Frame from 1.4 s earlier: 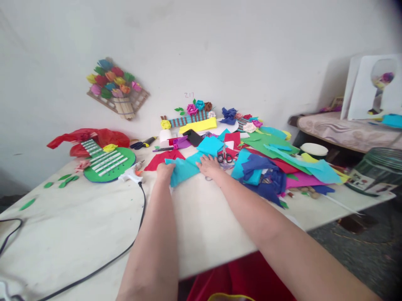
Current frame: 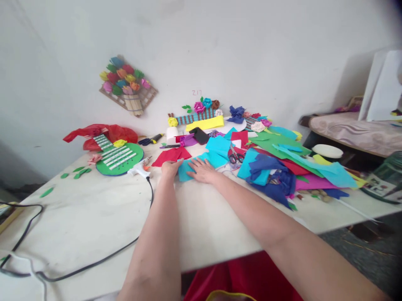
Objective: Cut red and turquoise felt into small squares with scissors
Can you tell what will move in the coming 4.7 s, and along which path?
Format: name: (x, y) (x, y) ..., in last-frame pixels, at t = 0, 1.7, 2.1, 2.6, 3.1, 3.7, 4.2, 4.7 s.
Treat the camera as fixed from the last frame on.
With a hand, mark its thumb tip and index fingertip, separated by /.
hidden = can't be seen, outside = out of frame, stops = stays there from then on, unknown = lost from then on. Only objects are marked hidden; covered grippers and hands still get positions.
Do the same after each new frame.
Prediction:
green paper guitar craft: (117, 156) hidden (114, 156) (102, 148) (114, 152) stops
white hot glue gun: (140, 170) (140, 170) (140, 170) (140, 170) (137, 170) (137, 171) (117, 179) (116, 179)
right hand: (186, 173)/(188, 163) (142, 160)/(146, 159) (140, 156)/(143, 158) (141, 159)/(142, 158) (136, 173)/(146, 170) (140, 177)/(147, 173) (115, 185)/(120, 184) (146, 173)/(147, 174)

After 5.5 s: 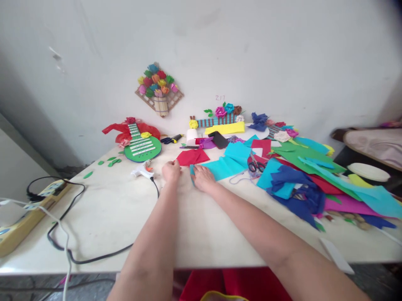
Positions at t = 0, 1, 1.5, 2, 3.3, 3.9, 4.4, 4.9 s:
red felt rectangle: (190, 157) (190, 157) (190, 157) (190, 157) (190, 157) (184, 158) (183, 155) (182, 154)
right hand: (192, 175)/(193, 168) (193, 173)/(196, 165) (192, 175)/(196, 167) (192, 175)/(196, 167) (202, 165)/(205, 159) (193, 164)/(188, 160) (189, 161)/(186, 157) (186, 150)/(185, 152)

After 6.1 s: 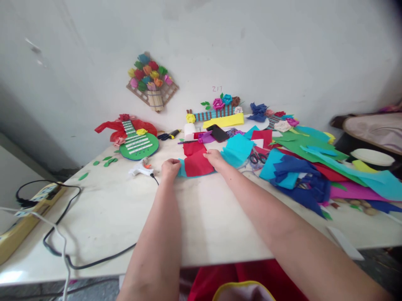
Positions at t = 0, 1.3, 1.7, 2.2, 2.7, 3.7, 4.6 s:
long turquoise felt strip: (225, 156) (214, 167) (214, 168) (213, 168) (223, 159) stops
red felt rectangle: (199, 165) (209, 150) (208, 151) (205, 152) (191, 162) (193, 166) (192, 168)
right hand: (203, 155)/(205, 157) (211, 143)/(211, 143) (213, 144)/(213, 145) (206, 142)/(206, 145) (198, 153)/(199, 156) (198, 159)/(199, 160) (196, 161)/(198, 156)

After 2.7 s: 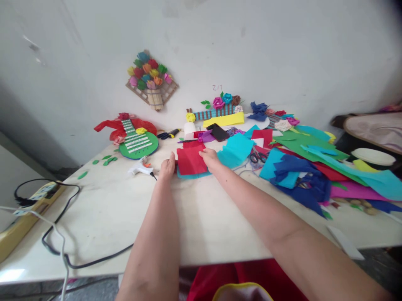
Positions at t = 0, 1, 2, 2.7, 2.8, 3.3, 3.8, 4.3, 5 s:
right hand: (198, 152)/(199, 155) (198, 158)/(198, 159) (196, 160)/(198, 156) (196, 161)/(198, 155) (196, 161)/(198, 154) (195, 162)/(198, 154) (196, 160)/(199, 154) (196, 161)/(198, 154) (199, 159)/(199, 152)

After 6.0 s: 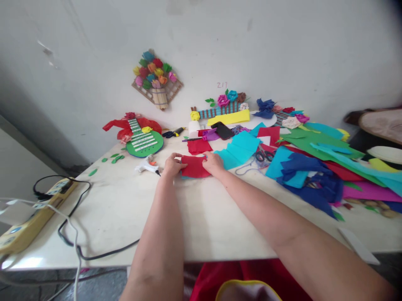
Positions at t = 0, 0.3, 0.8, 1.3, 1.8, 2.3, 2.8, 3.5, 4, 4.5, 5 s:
left hand: (187, 166)/(182, 158) (187, 166)/(185, 162) (189, 169)/(188, 165) (187, 172)/(189, 165) (185, 172)/(189, 164) (185, 172)/(189, 163) (185, 171)/(188, 162) (183, 168)/(183, 159) (182, 163)/(178, 157) (191, 152)/(189, 148) (193, 154)/(195, 152)
right hand: (205, 161)/(203, 154) (205, 161)/(203, 154) (203, 162)/(202, 156) (201, 163)/(202, 157) (201, 163)/(201, 158) (201, 164)/(201, 159) (197, 158)/(198, 156) (187, 172)/(187, 162) unknown

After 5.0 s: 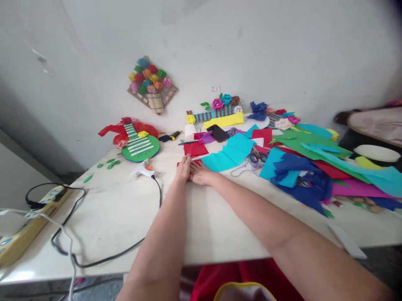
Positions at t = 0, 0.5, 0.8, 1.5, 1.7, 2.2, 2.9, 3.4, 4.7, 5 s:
long turquoise felt strip: (219, 161) (224, 156) stops
left hand: (189, 157)/(191, 155) (197, 164)/(199, 159) (201, 165)/(201, 160) (200, 165)/(197, 159) stops
right hand: (186, 174)/(185, 164) (199, 168)/(197, 160) (202, 167)/(200, 159) (204, 166)/(202, 157) (203, 166)/(202, 158) stops

